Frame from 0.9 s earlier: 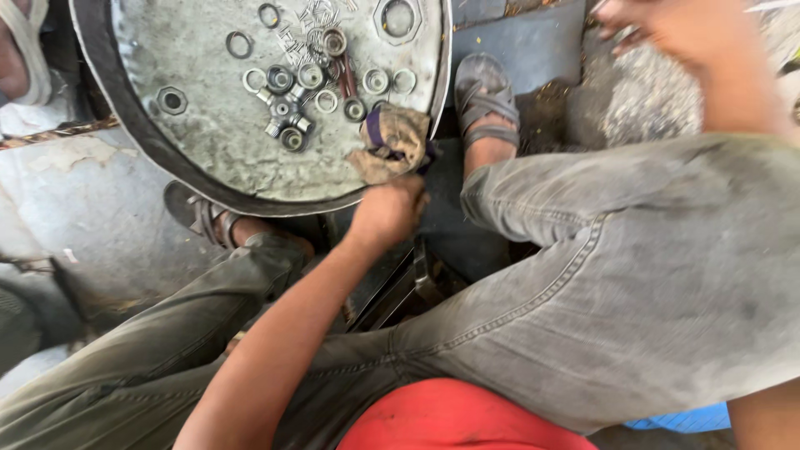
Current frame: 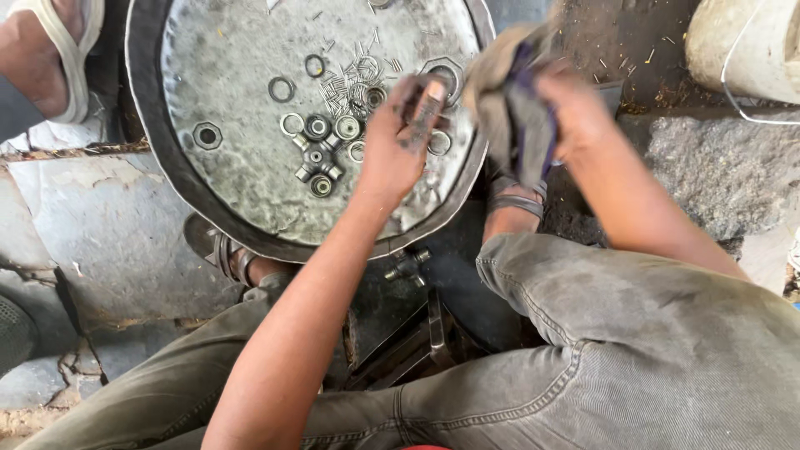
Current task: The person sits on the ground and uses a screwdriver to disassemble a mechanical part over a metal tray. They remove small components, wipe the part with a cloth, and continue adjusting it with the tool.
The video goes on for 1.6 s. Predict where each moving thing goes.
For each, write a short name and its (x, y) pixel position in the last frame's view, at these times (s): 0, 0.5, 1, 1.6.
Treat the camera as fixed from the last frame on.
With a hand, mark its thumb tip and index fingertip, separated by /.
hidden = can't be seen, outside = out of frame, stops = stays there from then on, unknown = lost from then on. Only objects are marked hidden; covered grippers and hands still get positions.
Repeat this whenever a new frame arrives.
dirty tan and purple cloth: (515, 100) (426, 126) (705, 24) (574, 82)
left hand: (447, 106)/(436, 85) (451, 130)/(448, 97) (523, 64)/(509, 42) (556, 124)/(541, 80)
right hand: (533, 67)/(509, 56) (457, 196)/(416, 191) (748, 20)/(749, 23) (583, 17)/(607, 44)

